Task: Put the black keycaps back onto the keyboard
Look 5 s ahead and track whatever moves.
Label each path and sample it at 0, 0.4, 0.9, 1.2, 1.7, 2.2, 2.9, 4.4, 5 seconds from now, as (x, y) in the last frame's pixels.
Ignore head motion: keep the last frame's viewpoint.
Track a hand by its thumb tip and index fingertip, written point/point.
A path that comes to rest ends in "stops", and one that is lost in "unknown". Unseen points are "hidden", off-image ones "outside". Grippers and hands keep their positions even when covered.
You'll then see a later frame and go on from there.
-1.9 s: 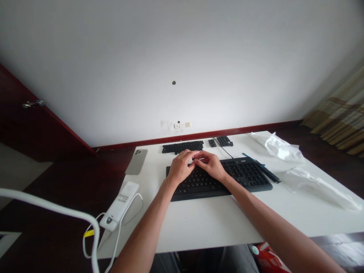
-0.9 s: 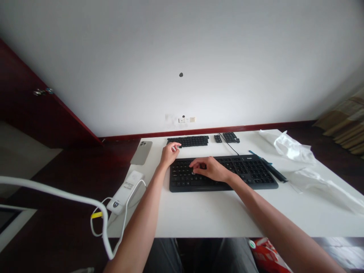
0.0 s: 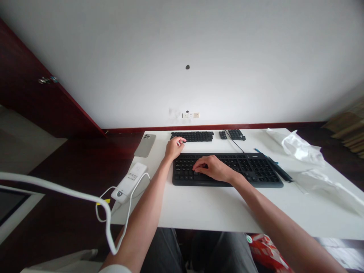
black keycap: hidden hidden hidden hidden hidden hidden hidden (187, 143) (204, 151)
small white wipe: (179, 144) (179, 144) hidden hidden hidden hidden hidden (183, 145) (200, 151)
left hand: (181, 145)/(186, 142) (181, 145)/(186, 142) (181, 145)/(186, 142) (182, 145)/(186, 142) (182, 145)/(186, 142) (181, 145)/(186, 143) (182, 145)/(186, 143) (187, 146)/(189, 143) (205, 153)/(206, 150)
right hand: (197, 169)/(193, 172) (196, 170)/(192, 174) (195, 173)/(196, 172) (196, 174)/(198, 169) (196, 174)/(199, 169) (196, 167)/(205, 165) (194, 167)/(179, 171) (209, 144)/(208, 152) (208, 149)/(205, 149)

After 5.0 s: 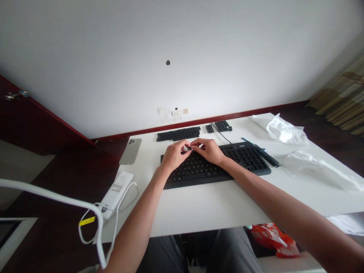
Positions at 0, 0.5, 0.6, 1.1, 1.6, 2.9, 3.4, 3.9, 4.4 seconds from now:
black keycap: (189, 149) (190, 153) (188, 160) (187, 171) (186, 171) hidden hidden hidden hidden
small white wipe: (185, 150) (172, 145) hidden hidden hidden hidden hidden hidden hidden
left hand: (190, 151)/(191, 148) (181, 144)/(180, 143) (173, 142)/(174, 143) (170, 142)/(171, 143) stops
right hand: (192, 147)/(190, 146) (191, 154)/(189, 154) (190, 159)/(188, 160) (189, 171)/(187, 173) (188, 172)/(187, 173) (187, 172)/(189, 170) (189, 172)/(190, 171) (189, 172)/(191, 170) (185, 167)/(194, 166)

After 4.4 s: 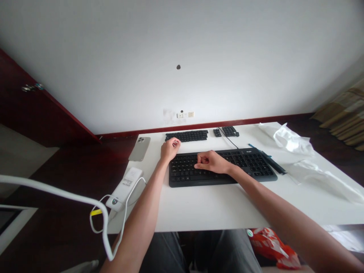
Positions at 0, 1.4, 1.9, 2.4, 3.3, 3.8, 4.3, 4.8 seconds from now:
left hand: (180, 144)/(180, 144) (186, 147)/(188, 143) (183, 149)/(183, 148) (187, 147)/(189, 147) stops
right hand: (195, 167)/(203, 167) (204, 148)/(211, 151) (204, 149)/(211, 152) (204, 150)/(210, 153) (204, 150)/(203, 152) (205, 149)/(207, 153) (207, 149)/(211, 154) (208, 147)/(209, 147)

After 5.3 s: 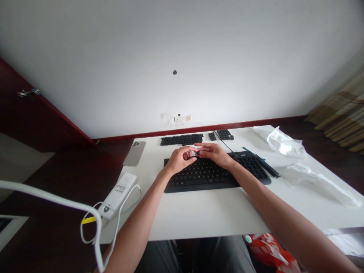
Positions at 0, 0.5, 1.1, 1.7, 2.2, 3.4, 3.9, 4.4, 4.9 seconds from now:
black keycap: (197, 153) (195, 156) (196, 161) (196, 174) (196, 176) hidden (194, 178) (195, 177) hidden
left hand: (196, 158)/(198, 152) (198, 160)/(194, 156) (200, 168)/(194, 165) (181, 148)/(179, 152) stops
right hand: (200, 153)/(195, 145) (197, 155)/(195, 151) (197, 164)/(196, 163) (195, 175)/(195, 176) (195, 175)/(196, 177) (194, 176)/(196, 176) (196, 177)/(194, 179) stops

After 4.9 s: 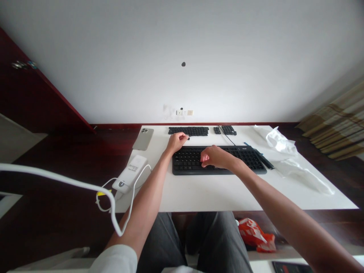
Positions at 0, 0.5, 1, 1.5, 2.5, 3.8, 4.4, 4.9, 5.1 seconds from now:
right hand: (204, 166)/(203, 165) (203, 165)/(203, 165) (202, 164)/(202, 163) (203, 165)/(201, 159) (202, 164)/(205, 156) (199, 162)/(203, 157) (197, 165)/(203, 157) (197, 161)/(203, 157) (199, 152)/(202, 152)

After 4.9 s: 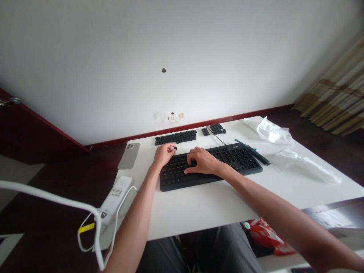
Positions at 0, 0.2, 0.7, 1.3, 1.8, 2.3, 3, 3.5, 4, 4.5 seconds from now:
black keycap: (175, 149) (176, 147) (187, 150) (188, 151) (191, 154) (194, 170) hidden hidden hidden hidden
small white wipe: hidden (172, 150) (182, 152) (184, 153) (174, 150) (166, 147) (165, 146) hidden hidden hidden
left hand: (174, 150)/(176, 147) (176, 150)/(178, 147) (186, 152)/(190, 145) (189, 153)/(192, 145) (194, 159)/(194, 149) (171, 143)/(173, 144) stops
right hand: (185, 172)/(191, 165) (186, 162)/(189, 160) (189, 150)/(189, 150) (190, 151)/(188, 150) (194, 156)/(193, 155) (194, 172)/(195, 172) stops

